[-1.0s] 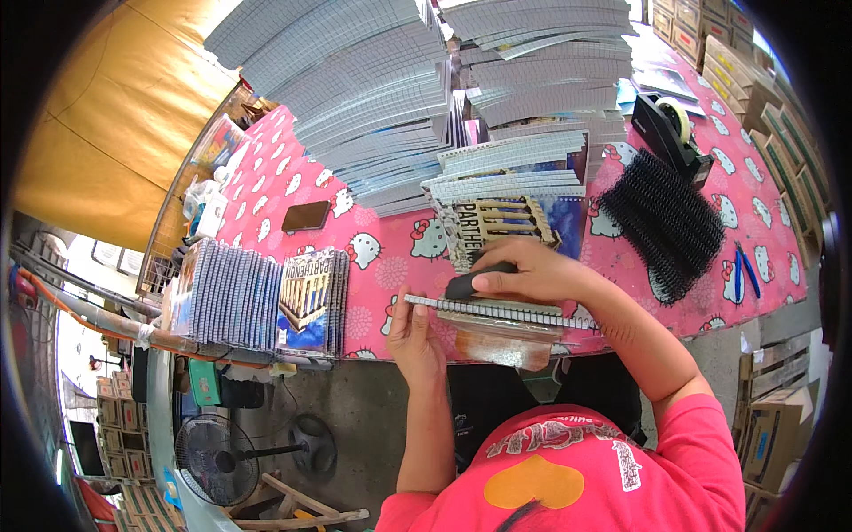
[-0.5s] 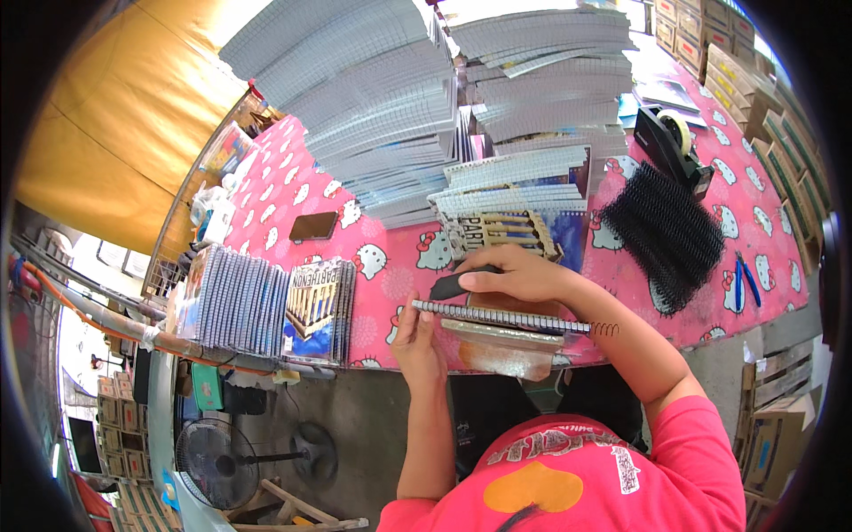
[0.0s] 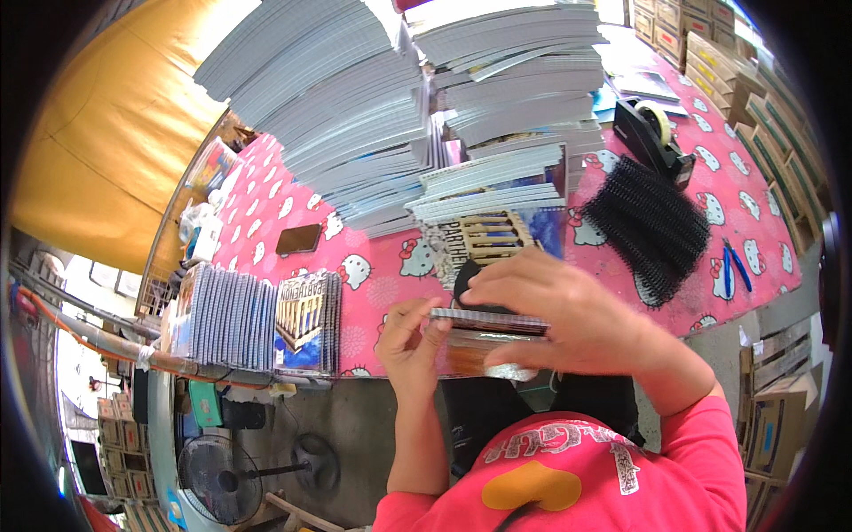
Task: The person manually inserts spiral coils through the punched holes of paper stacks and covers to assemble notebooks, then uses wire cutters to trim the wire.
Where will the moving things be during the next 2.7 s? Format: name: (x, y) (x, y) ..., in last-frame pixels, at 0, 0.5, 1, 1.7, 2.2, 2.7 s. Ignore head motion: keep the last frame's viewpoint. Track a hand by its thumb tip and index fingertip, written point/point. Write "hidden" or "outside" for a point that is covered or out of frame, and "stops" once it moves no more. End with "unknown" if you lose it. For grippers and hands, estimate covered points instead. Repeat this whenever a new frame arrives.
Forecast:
spiral-bound Parthenon notebook: (490, 321) (495, 338) (383, 300) (299, 321) stops
unbound punched paper set with Parthenon cover: (493, 234) (493, 234) (493, 234) (483, 240) (454, 206) (454, 293)
left hand: (446, 321)/(429, 295) (496, 331)/(485, 316) (297, 323)/(295, 316) (330, 340)/(310, 328) (327, 342)/(307, 326) (389, 319)/(371, 297)
right hand: (493, 346)/(481, 295) (500, 336)/(507, 311) (586, 253)/(599, 181) (488, 216)/(476, 192) (497, 195)/(495, 179) (563, 279)/(566, 213)

